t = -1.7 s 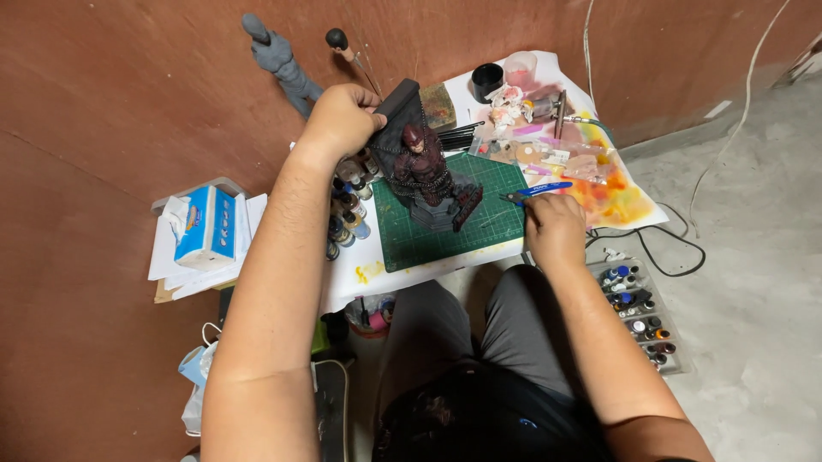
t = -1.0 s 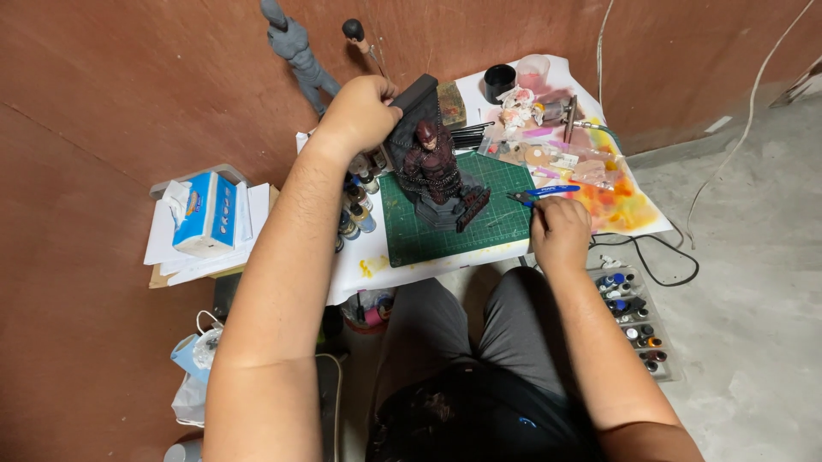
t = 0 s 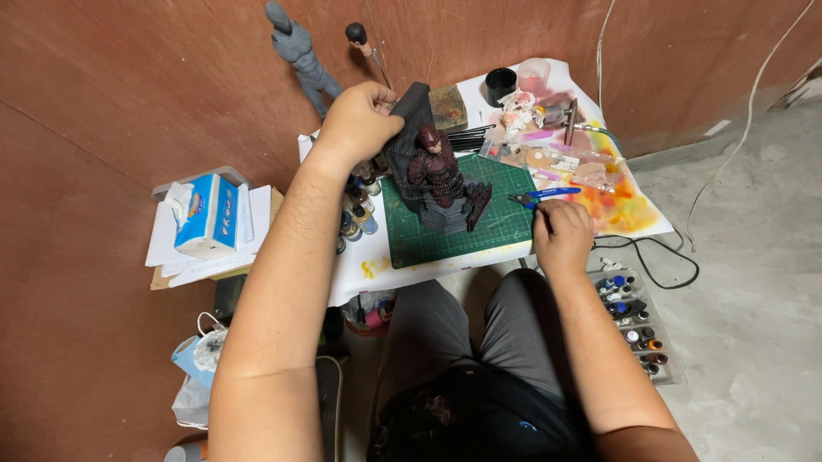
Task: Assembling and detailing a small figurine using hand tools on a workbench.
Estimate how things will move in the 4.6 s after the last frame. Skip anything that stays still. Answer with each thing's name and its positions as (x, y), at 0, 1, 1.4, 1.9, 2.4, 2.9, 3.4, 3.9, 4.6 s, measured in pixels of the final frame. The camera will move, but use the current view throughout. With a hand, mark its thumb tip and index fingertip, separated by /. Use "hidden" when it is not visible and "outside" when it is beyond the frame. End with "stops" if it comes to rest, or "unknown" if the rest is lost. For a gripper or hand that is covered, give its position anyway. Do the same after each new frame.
red figurine on dark base with back wall: (433, 167) (427, 166) (426, 166) (441, 156) (433, 196) (420, 192) (430, 184) stops
thin metal chain: (441, 187) (441, 187) (441, 187) (441, 187) (441, 187) (440, 201) (470, 156) (456, 147) (441, 149)
left hand: (394, 122)/(400, 104) (394, 120)/(394, 117) (396, 114)/(404, 114) (403, 112)/(421, 75) (391, 146)/(410, 120) (383, 147)/(400, 121) (398, 139)/(412, 117) (404, 127)/(415, 111) (408, 135)/(419, 125)
right hand: (540, 212)/(539, 208) (539, 211)/(540, 207) (539, 211)/(540, 207) (542, 211)/(542, 208) (478, 243)/(481, 198) (506, 211)/(503, 210) (511, 130)/(509, 136) (501, 82)/(494, 93) (492, 63)/(481, 69)

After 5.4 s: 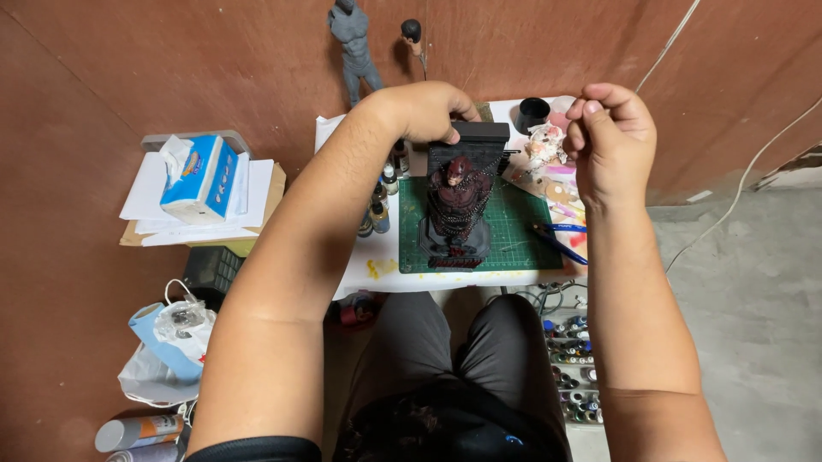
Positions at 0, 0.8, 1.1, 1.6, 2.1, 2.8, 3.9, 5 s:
thin metal chain: (498, 167) (486, 178) (476, 195) (474, 195) (471, 197) (469, 197) (462, 197) (469, 196)
right hand: (588, 101)/(588, 95) (558, 147)/(559, 145) (511, 173)/(517, 161) (499, 170)/(500, 172) (494, 160)/(497, 164) (492, 161)/(495, 164) (493, 154)/(484, 148) (513, 154)/(510, 157)

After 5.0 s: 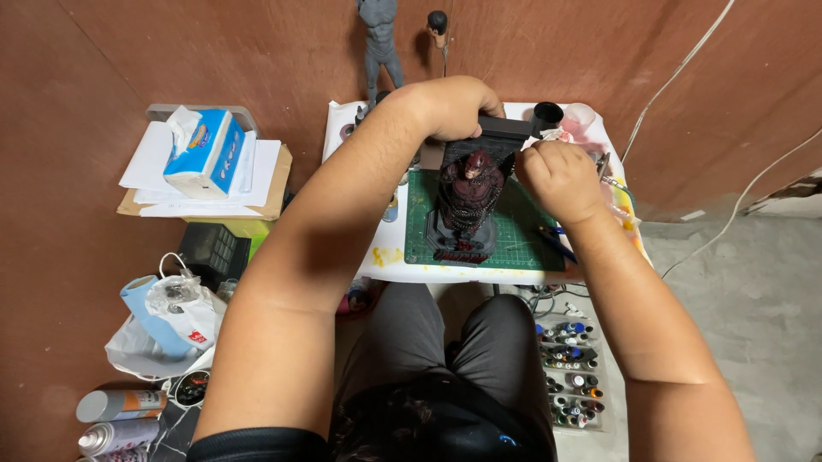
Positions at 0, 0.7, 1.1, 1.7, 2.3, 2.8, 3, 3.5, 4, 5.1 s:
thin metal chain: (493, 189) (486, 205) (487, 205) (507, 195) (517, 178) (514, 182) (513, 182) (504, 194) (495, 190) (485, 190)
right hand: (534, 153)/(531, 156) (503, 203)/(505, 195) (516, 208)/(513, 211) (631, 179)/(600, 184) (619, 163)/(627, 155) (647, 167)/(653, 158) (646, 165)/(664, 156) (565, 172)/(560, 160) (520, 170)/(514, 163) (510, 147)/(509, 149)

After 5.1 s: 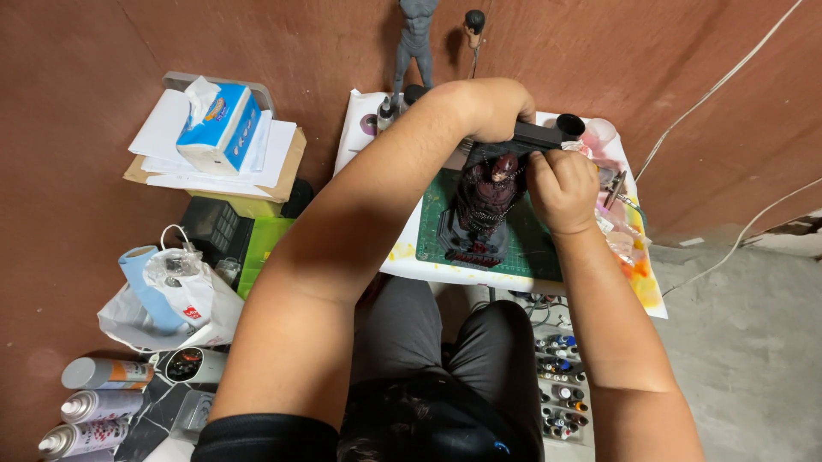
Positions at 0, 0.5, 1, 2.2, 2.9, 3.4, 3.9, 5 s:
thin metal chain: (509, 195) (510, 194) (513, 190) (513, 189) (516, 193) (518, 190) (546, 170) (582, 131)
right hand: (539, 154)/(538, 156) (537, 156)/(541, 163) (533, 161)/(546, 174) (537, 171)/(527, 152) (539, 170)/(544, 173) (560, 172)/(542, 163) (631, 131)/(622, 115) (644, 88)/(641, 67)

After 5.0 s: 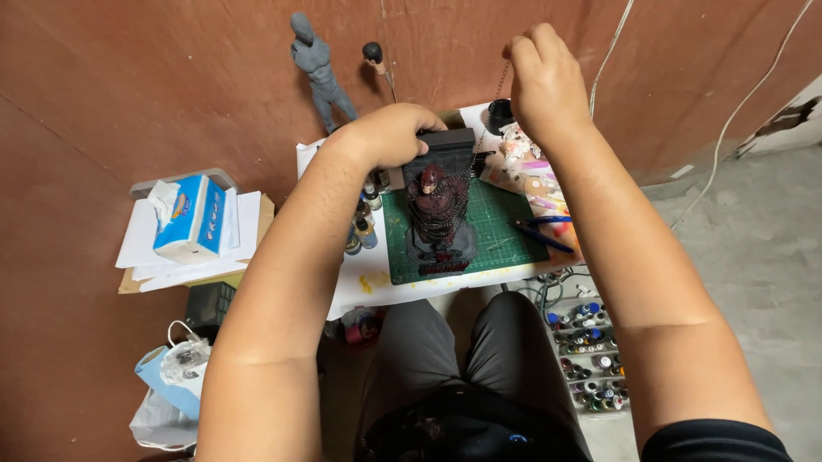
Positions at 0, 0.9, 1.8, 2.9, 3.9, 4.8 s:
thin metal chain: (488, 122) (477, 149) (470, 171) (469, 174) (465, 187) (463, 189)
left hand: (422, 144)/(444, 141) (422, 147)/(447, 139) (420, 146)/(449, 137) (459, 145)/(467, 128) (459, 139)/(475, 118) (461, 145)/(477, 125)
right hand: (527, 65)/(514, 49) (489, 60)/(484, 63) (477, 150)/(485, 146) (482, 144)/(488, 148) (485, 178)/(481, 180) (481, 170)/(477, 175)

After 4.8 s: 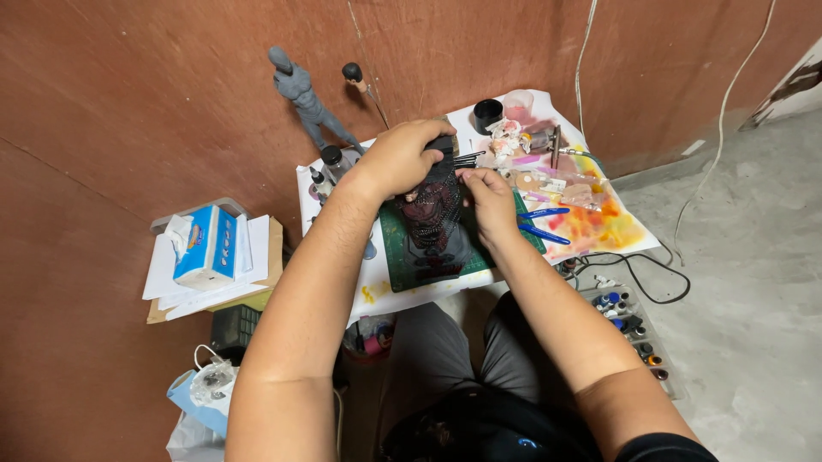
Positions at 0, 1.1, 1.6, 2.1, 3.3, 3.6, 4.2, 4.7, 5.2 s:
red figurine on dark base with back wall: (433, 208) (419, 197) stops
thin metal chain: (451, 193) (456, 202) (448, 198) (455, 210) (451, 208) (461, 201) (442, 192) stops
left hand: (439, 151)/(453, 130) (448, 203)/(442, 195) (437, 204)/(430, 205) (443, 199)/(439, 198) (448, 200)/(447, 191) (450, 199)/(450, 194) (444, 202)/(442, 208) (439, 196)/(436, 202) (434, 191)/(432, 183)
right hand: (466, 173)/(463, 178) (467, 192)/(465, 198) (458, 175)/(455, 180) (470, 207)/(464, 211) (453, 206)/(446, 207) (461, 205)/(454, 203) (445, 201)/(428, 197) (444, 198)/(437, 190) (443, 194)/(442, 190)

